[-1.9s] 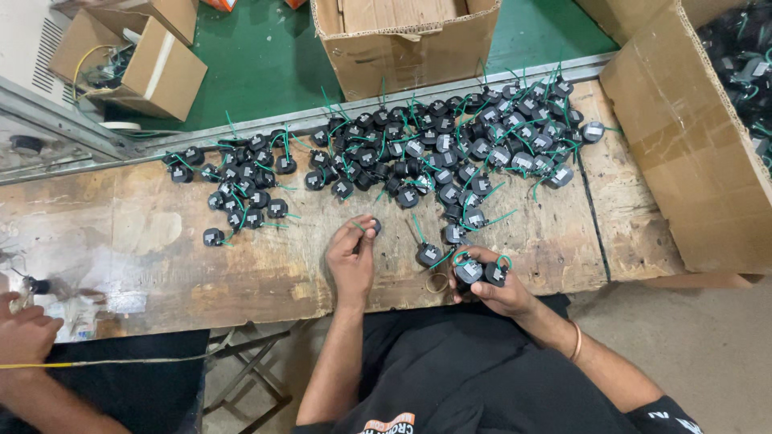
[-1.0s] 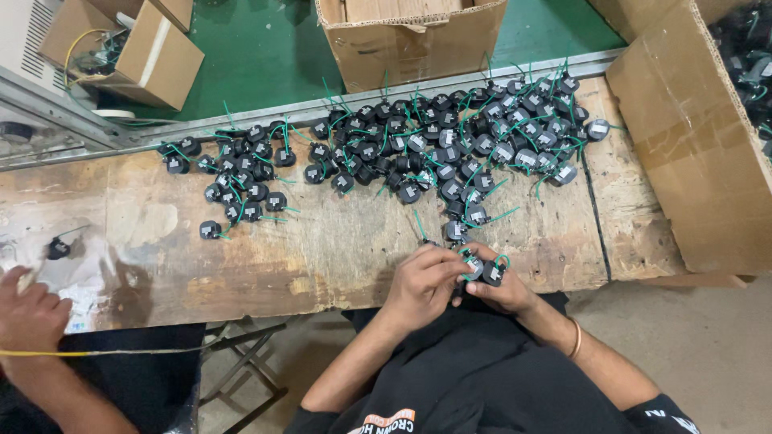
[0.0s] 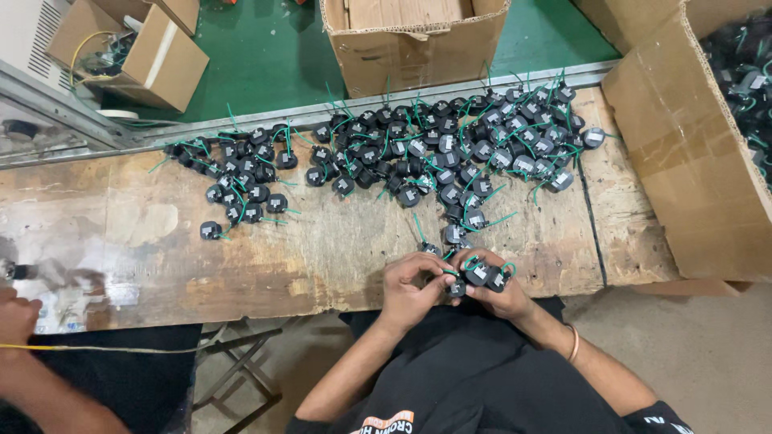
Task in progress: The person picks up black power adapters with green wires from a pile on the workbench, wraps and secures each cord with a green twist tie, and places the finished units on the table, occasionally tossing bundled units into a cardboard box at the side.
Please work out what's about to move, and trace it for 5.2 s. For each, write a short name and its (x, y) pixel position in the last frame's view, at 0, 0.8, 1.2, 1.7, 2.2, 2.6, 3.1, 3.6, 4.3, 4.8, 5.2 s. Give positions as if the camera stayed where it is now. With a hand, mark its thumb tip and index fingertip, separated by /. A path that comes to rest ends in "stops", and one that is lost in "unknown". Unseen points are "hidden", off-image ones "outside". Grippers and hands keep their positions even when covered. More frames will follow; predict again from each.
bunch of black adapters with looped green wires: (480, 276) (476, 276) (478, 277) (485, 267) (484, 267) (479, 270) (480, 272) (471, 276) (469, 270) (464, 275) (463, 275)
black adapter with green wire: (344, 186) (342, 203) (341, 211) (352, 243) hidden hidden hidden hidden hidden hidden hidden
black adapter with green wire: (315, 177) (316, 177) (325, 190) (287, 200) stops
black adapter with green wire: hidden hidden (354, 198) (355, 198) (355, 198) (355, 198) (355, 198) (353, 222) hidden hidden hidden
left hand: (452, 275)/(443, 273) (368, 203)/(351, 177) (350, 223)/(355, 206) (347, 238)/(345, 232) (454, 259)/(456, 255) (457, 283)/(445, 275) (330, 202)/(308, 195) (344, 231)/(347, 213) (455, 258)/(458, 253) (454, 285)/(442, 278) (439, 263)/(431, 255)
right hand: (468, 291)/(463, 269) (472, 291)/(462, 266) (471, 291)/(460, 267) (490, 279)/(474, 253) (480, 285)/(475, 247) (470, 290)/(471, 257) (480, 285)/(468, 255) (471, 292)/(456, 260) (465, 290)/(449, 239) (457, 296)/(447, 243) (465, 293)/(448, 243)

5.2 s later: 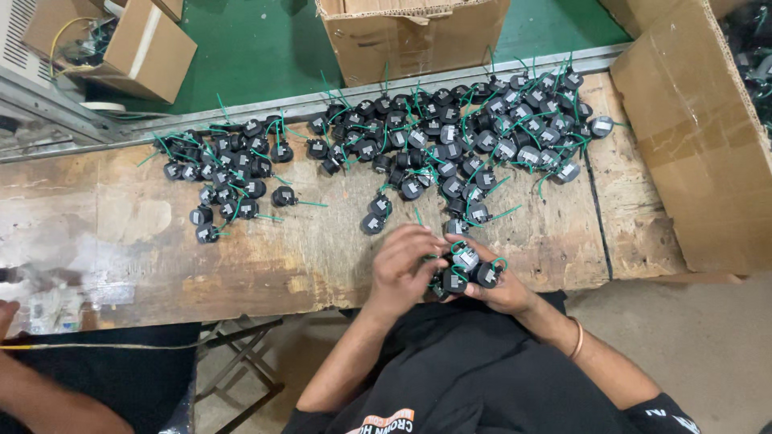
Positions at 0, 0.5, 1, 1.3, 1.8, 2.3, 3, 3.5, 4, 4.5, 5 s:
bunch of black adapters with looped green wires: (466, 270) (463, 269) (464, 266) (464, 266) (463, 266) (482, 269) (477, 259) (477, 259) (475, 266) (503, 263) (755, 215)
black adapter with green wire: (372, 224) (375, 224) (377, 223) (376, 226) (392, 258) hidden hidden hidden hidden hidden hidden
black adapter with green wire: (380, 207) (380, 207) (380, 207) (380, 207) (380, 207) (380, 207) (380, 207) (380, 207) (380, 207) (371, 218) (377, 232)
left hand: (441, 259)/(433, 251) (394, 220)/(390, 197) (384, 225)/(382, 213) (377, 223)/(374, 217) (386, 251)/(379, 248) (477, 262)/(480, 252) (476, 283)/(472, 275) (471, 273)/(472, 269) (375, 229)/(365, 213) (402, 235)/(399, 215) (395, 231)/(378, 203)
right hand: (467, 288)/(449, 237) (471, 293)/(449, 236) (468, 291)/(449, 236) (467, 290)/(449, 236) (464, 292)/(448, 235) (483, 298)/(452, 234) (476, 295)/(454, 235) (489, 293)/(451, 235) (506, 283)/(468, 236) (529, 278)/(502, 231) outside

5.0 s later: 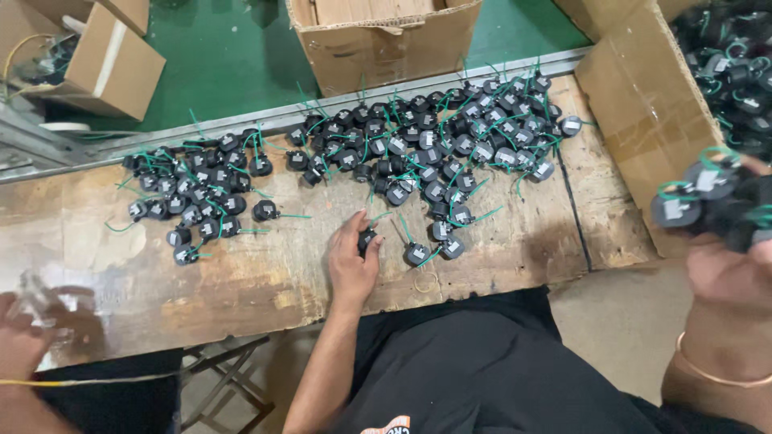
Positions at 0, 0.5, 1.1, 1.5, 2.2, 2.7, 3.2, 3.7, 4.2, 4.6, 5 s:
bunch of black adapters with looped green wires: (718, 203) (771, 13) hidden hidden hidden hidden hidden hidden hidden hidden hidden
black adapter with green wire: (367, 241) (363, 241) (365, 245) (451, 282) (436, 291) (439, 298) (460, 314) (459, 291) hidden hidden hidden
black adapter with green wire: (416, 254) (416, 254) (416, 254) (416, 254) (416, 254) (416, 254) (425, 261) (434, 268) (454, 267) (466, 270) hidden
left hand: (381, 238)/(363, 211) (371, 234)/(363, 216) (362, 239)/(358, 226) (428, 268)/(448, 256) (435, 279)/(420, 274) (397, 244)/(391, 236) (417, 255)/(428, 236) (424, 250)/(426, 240) (446, 271)/(438, 265) (412, 242)/(405, 239) (324, 175)/(319, 163)
right hand: (738, 244)/(752, 177) outside (558, 249)/(547, 221) (425, 295)/(416, 273) (424, 298)/(427, 282) (428, 293)/(423, 276) (446, 293)/(433, 288) (444, 280)/(436, 244) (450, 275)/(444, 249) (449, 280)/(451, 258) (448, 289)/(437, 286)

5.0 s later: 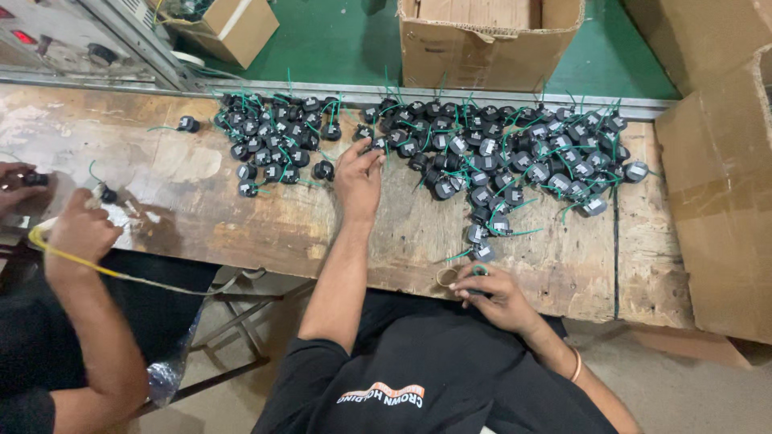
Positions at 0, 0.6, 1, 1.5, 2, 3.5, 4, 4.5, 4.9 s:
bunch of black adapters with looped green wires: (480, 287) (476, 284) (472, 288) (488, 296) (486, 293) (487, 286) (498, 275) (498, 263) (500, 268)
left hand: (384, 153)/(383, 142) (476, 255)/(479, 248) (478, 286)/(461, 274) (285, 169)/(250, 158) (399, 188)/(368, 162) (466, 277)/(462, 271) (367, 151)/(354, 139) (452, 236)/(456, 228) (467, 273)/(466, 266)
right hand: (466, 293)/(456, 287) (463, 300)/(470, 260) (458, 297)/(466, 275) (459, 304)/(473, 293) (458, 301)/(470, 290) (461, 291)/(468, 265) (492, 291)/(480, 266) (497, 278)/(494, 245) (487, 282)/(490, 248)

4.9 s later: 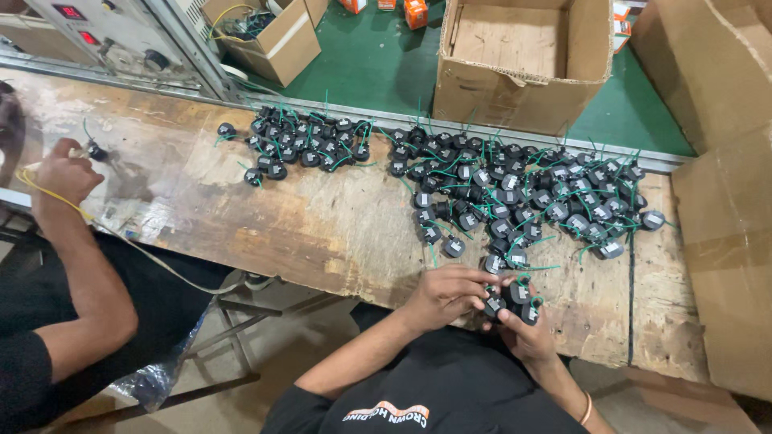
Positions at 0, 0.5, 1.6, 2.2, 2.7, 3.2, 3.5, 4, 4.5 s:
bunch of black adapters with looped green wires: (513, 301) (520, 301) (520, 299) (523, 292) (499, 300) (505, 307) (513, 304) (499, 311) (505, 308)
black adapter with green wire: (429, 233) (431, 233) (502, 298) hidden hidden hidden hidden hidden hidden
black adapter with green wire: (423, 217) (423, 217) (423, 217) (431, 235) (380, 232) (495, 288) hidden hidden hidden
left hand: (481, 302)/(481, 295) (432, 233)/(430, 223) (491, 295)/(495, 289) (439, 251)/(433, 231) (391, 231)/(387, 213) (493, 290)/(498, 278) (493, 306)/(501, 295) (490, 308)/(473, 301) (490, 300)/(496, 297)
right hand: (499, 314)/(504, 281) (516, 312)/(518, 277) (511, 307)/(519, 270) (524, 302)/(523, 266) (501, 316)/(498, 279) (485, 320)/(492, 267) (493, 316)/(496, 267) (476, 322)/(482, 287) (492, 323)/(487, 275)

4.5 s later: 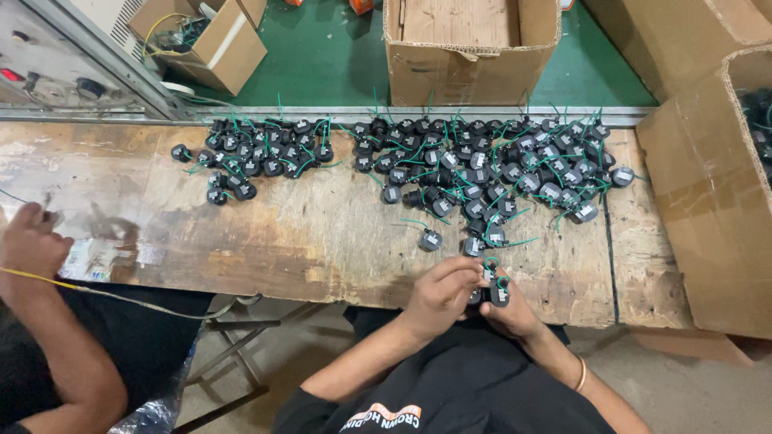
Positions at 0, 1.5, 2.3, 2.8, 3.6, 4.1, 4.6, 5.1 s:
bunch of black adapters with looped green wires: (491, 287) (723, 258) hidden hidden hidden hidden hidden hidden
black adapter with green wire: (429, 240) (428, 254) (421, 247) (461, 288) (470, 297) (484, 280) hidden hidden
black adapter with green wire: hidden hidden (391, 195) (391, 195) (385, 222) (476, 275) (467, 289) (478, 291)
black adapter with green wire: hidden hidden (413, 199) (413, 199) (409, 226) (384, 236) stops
left hand: (474, 283)/(479, 279) (427, 251)/(425, 222) (411, 240)/(408, 231) (459, 283)/(449, 273) (395, 228)/(383, 211) (458, 285)/(463, 284) (460, 284)/(464, 272) (440, 269)/(426, 262)
right hand: (480, 305)/(470, 257) (698, 285)/(726, 229) (550, 289)/(552, 242) (446, 298)/(452, 283) (451, 303)/(449, 285) (470, 288)/(469, 255) (462, 302)/(461, 266) (462, 295)/(469, 276)

